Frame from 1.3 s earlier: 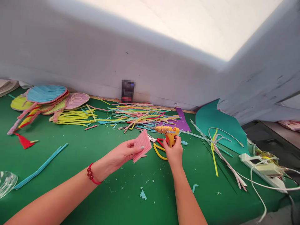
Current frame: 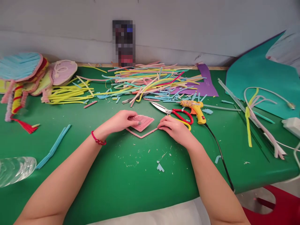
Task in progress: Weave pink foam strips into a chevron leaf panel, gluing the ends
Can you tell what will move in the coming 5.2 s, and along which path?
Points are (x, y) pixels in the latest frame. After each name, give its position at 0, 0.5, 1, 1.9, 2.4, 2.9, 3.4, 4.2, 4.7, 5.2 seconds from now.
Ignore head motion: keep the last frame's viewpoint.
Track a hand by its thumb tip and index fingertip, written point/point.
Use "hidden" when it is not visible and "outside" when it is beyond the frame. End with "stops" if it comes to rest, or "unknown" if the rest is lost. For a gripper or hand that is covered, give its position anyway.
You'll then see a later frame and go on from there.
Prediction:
pink chevron leaf panel: (142, 122) (144, 126) (143, 128) (140, 129) stops
short V-shaped pink strip: (142, 137) (142, 138) (142, 139) (140, 143) (137, 141) stops
left hand: (141, 123)/(130, 122) (141, 127)/(134, 126) (140, 128)/(134, 127) (126, 134)/(128, 129) (127, 132)/(128, 129) (127, 132)/(128, 130) (127, 132)/(128, 130) (124, 130)/(125, 131) (125, 131)/(126, 132) (121, 126)/(121, 128)
right hand: (160, 126)/(157, 129) (160, 126)/(158, 129) (161, 126)/(158, 129) (158, 129)/(154, 127) (154, 130)/(151, 128) stops

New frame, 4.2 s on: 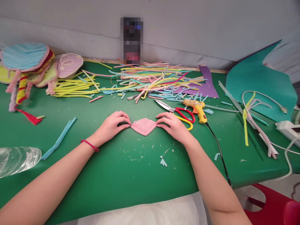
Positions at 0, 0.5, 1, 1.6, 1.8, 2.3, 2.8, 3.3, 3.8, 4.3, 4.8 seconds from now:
left hand: (130, 125)/(130, 126) (130, 126)/(131, 127) (127, 120)/(127, 123) (73, 92)/(73, 90) (78, 96)/(71, 88) (128, 122)/(131, 123) (129, 124)/(131, 125) stops

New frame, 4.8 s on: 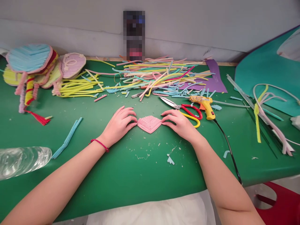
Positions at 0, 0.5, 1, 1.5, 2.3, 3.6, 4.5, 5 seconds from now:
left hand: (137, 123)/(136, 123) (137, 123)/(136, 122) (137, 124)/(138, 123) (140, 104)/(142, 105) (143, 124)/(142, 125) (143, 123)/(142, 125) (134, 119)/(134, 120) (135, 118)/(134, 121)

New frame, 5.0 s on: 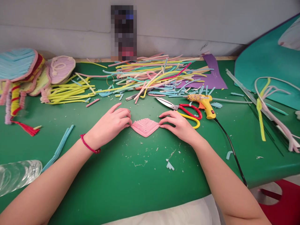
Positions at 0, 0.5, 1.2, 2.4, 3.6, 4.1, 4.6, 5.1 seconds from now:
left hand: (130, 123)/(129, 126) (137, 128)/(136, 129) (134, 127)/(137, 130) (135, 122)/(136, 124) (75, 95)/(72, 99) (90, 96)/(84, 99) (134, 128)/(137, 129) (134, 128)/(137, 130)

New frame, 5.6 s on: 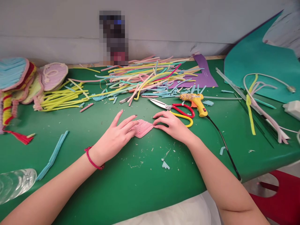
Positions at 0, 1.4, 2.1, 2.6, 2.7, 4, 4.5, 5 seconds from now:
left hand: (130, 132)/(135, 134) (135, 135)/(140, 133) (135, 134)/(140, 133) (135, 135)/(139, 135) (134, 135)/(139, 135) (122, 108)/(124, 106) (119, 76)/(115, 70) (118, 73)/(115, 68)
right hand: (155, 125)/(153, 127) (143, 135)/(140, 136) (147, 130)/(145, 131) (152, 126)/(150, 127) (151, 126)/(151, 128) (174, 113)/(167, 107) (176, 110)/(169, 109) (175, 110)/(168, 109)

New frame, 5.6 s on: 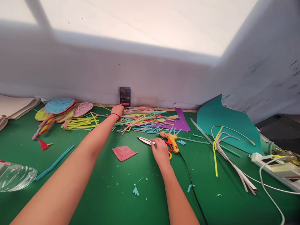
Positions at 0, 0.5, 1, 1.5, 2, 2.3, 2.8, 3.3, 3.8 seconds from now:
long pink strip: hidden (136, 96) (162, 148) (157, 146) (169, 137) (152, 142) (148, 144) (151, 142) (163, 138)
left hand: (126, 110)/(125, 108) (122, 99)/(121, 99) (127, 156)/(127, 155) (121, 164)/(122, 168) (123, 171)/(121, 178) (122, 162)/(128, 165) (127, 166)/(125, 177) (126, 164)/(122, 178) (127, 175)/(120, 191)
right hand: (153, 143)/(150, 141) (153, 143)/(149, 141) (135, 149)/(129, 150) (131, 149)/(125, 157) (154, 136)/(150, 146) (137, 146)/(132, 156) (125, 155)/(118, 163) (138, 146)/(132, 157) (156, 136)/(152, 145)

